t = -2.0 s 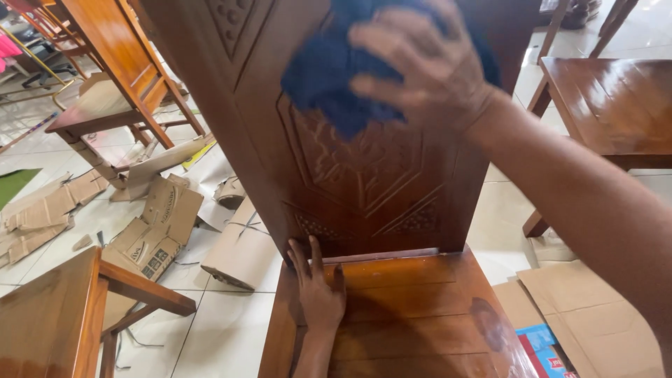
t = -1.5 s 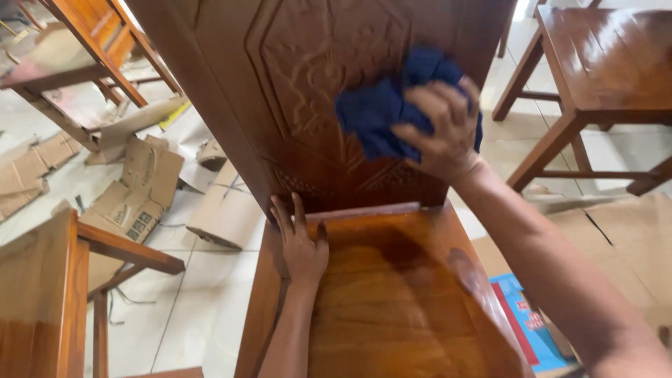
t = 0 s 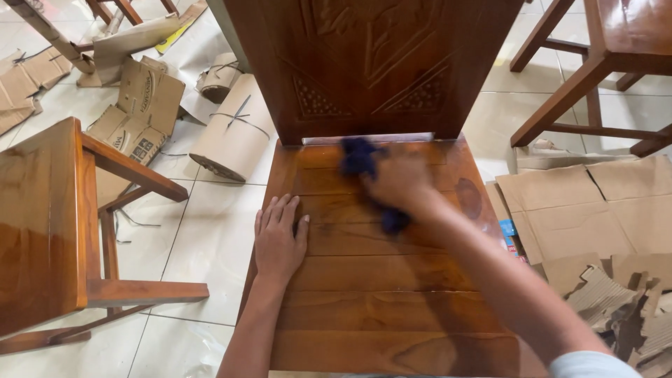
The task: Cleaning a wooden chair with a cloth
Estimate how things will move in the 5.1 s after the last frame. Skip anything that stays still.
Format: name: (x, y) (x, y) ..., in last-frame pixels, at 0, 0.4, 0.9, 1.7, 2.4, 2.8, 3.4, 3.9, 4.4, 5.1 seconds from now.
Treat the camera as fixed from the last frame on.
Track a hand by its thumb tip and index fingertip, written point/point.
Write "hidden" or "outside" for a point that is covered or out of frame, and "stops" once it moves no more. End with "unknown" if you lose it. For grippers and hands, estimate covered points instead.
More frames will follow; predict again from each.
blue cloth: (365, 168) (345, 162) (403, 161) (371, 165) (340, 183) (380, 164) (355, 171) (380, 178) (507, 269) (499, 261)
left hand: (306, 218)/(298, 198) (308, 218)/(301, 201) (306, 217)/(298, 202) (308, 217)/(300, 204) (309, 218)/(300, 204) (308, 215)/(300, 201) (309, 214)/(300, 202) (314, 213)/(301, 202) (316, 216)/(305, 203) (429, 246)/(430, 215)
right hand: (368, 178)/(380, 163) (342, 175)/(352, 158) (401, 169)/(403, 150) (370, 175)/(372, 159) (346, 201)/(344, 181) (375, 178)/(380, 160) (356, 188)/(356, 168) (376, 193)/(384, 175) (499, 286)/(516, 270) (487, 290)/(499, 267)

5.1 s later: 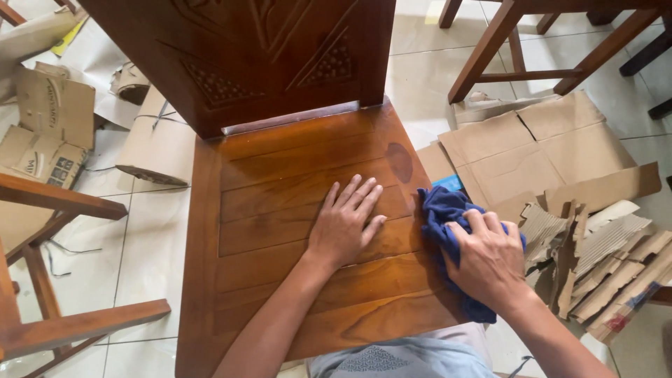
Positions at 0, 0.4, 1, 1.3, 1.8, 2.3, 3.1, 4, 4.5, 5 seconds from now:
blue cloth: (452, 223) (412, 155) (420, 160) (436, 253) (420, 229) (439, 206) (424, 223) (438, 207) (456, 222) (456, 250)
left hand: (383, 219)/(380, 188) (382, 220)/(381, 189) (386, 216)/(386, 186) (386, 213)/(389, 186) (389, 211)/(394, 186) (389, 211)/(391, 189) (391, 221)/(397, 193) (400, 213)/(401, 192) (450, 316)/(443, 275) (461, 343)/(447, 305)
right hand: (443, 252)/(452, 228) (409, 170)/(419, 157) (413, 180)/(428, 167) (437, 287)/(447, 264) (410, 255)/(427, 233) (423, 222)/(446, 206) (411, 254)/(426, 228) (437, 237)/(447, 211) (449, 252)/(466, 224) (453, 281)/(469, 259)

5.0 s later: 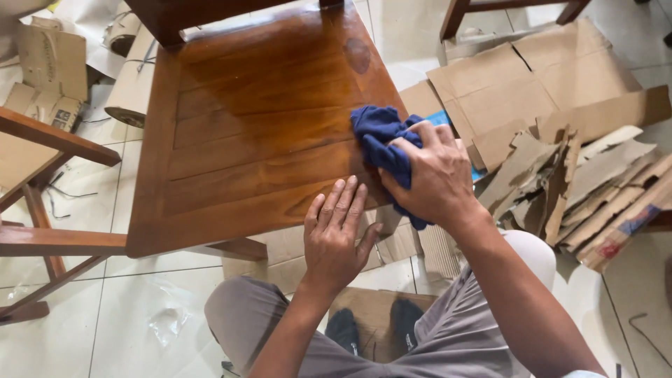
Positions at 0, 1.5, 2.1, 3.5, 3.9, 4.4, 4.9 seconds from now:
blue cloth: (384, 142) hidden (468, 292) stops
wooden chair with carved backrest: (262, 110) (278, 122) (250, 100) (259, 120) (251, 117) (246, 105) (258, 119)
left hand: (383, 222)/(368, 185) (292, 211)/(244, 217) (210, 178)/(185, 166) (302, 249)/(287, 233) (270, 242)/(273, 233) (184, 233)/(180, 226) (150, 252)/(141, 244)
right hand: (381, 171)/(395, 149) (423, 118)/(398, 116) (360, 130)/(325, 142) (406, 89)/(396, 85) (347, 98)/(350, 97) (306, 124)/(322, 125) (296, 183)/(318, 179)

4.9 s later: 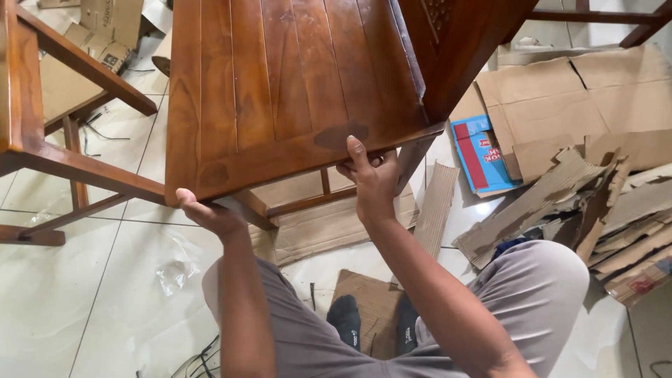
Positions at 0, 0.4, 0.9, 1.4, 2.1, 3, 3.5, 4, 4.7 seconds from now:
corrugated cardboard strip: (435, 212) (435, 212) (441, 223) (495, 221) (463, 100) (464, 105) (479, 104) (528, 82) (500, 102)
left hand: (196, 190)/(187, 182) (301, 194)/(272, 191) (406, 209)/(404, 198) (417, 179)/(438, 182) (428, 158)/(412, 152) (415, 159)/(402, 139) (445, 152)/(423, 132) (443, 173)/(416, 156) (441, 168)/(433, 157)
right hand: (351, 139)/(369, 142) (419, 229)/(426, 230) (436, 249)/(434, 245) (477, 173)/(462, 197) (456, 137)/(441, 151) (421, 154)/(424, 141) (426, 147)/(424, 148) (416, 176)/(417, 171) (441, 147)/(433, 133)

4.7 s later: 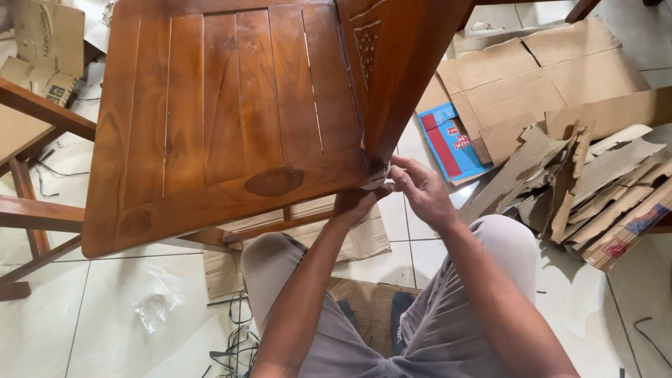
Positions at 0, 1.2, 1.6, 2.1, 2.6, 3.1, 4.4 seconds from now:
corrugated cardboard strip: (376, 181) (370, 182) (367, 185) (370, 185) (370, 190) (365, 192) (361, 193)
left hand: (396, 188)/(389, 175) (390, 183)/(382, 170) (390, 186)/(370, 173) (394, 184)/(375, 176) (396, 196)/(376, 176) (387, 203)/(360, 180) (381, 204)/(359, 186)
right hand: (392, 168)/(384, 153) (376, 204)/(381, 157) (359, 203)/(367, 187) (366, 209)/(368, 188) (374, 205)/(376, 179) (374, 204)/(372, 177) (362, 211)/(371, 179)

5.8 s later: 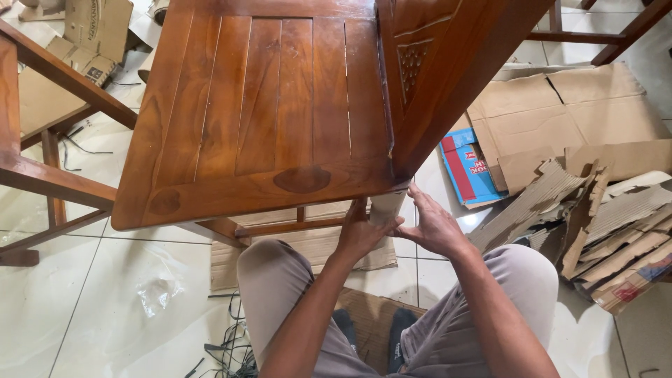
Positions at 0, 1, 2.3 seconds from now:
left hand: (402, 223)/(372, 189) (368, 237)/(354, 202) (370, 224)/(359, 213)
right hand: (392, 232)/(411, 181) (388, 257)/(395, 245) (379, 269)/(383, 256)

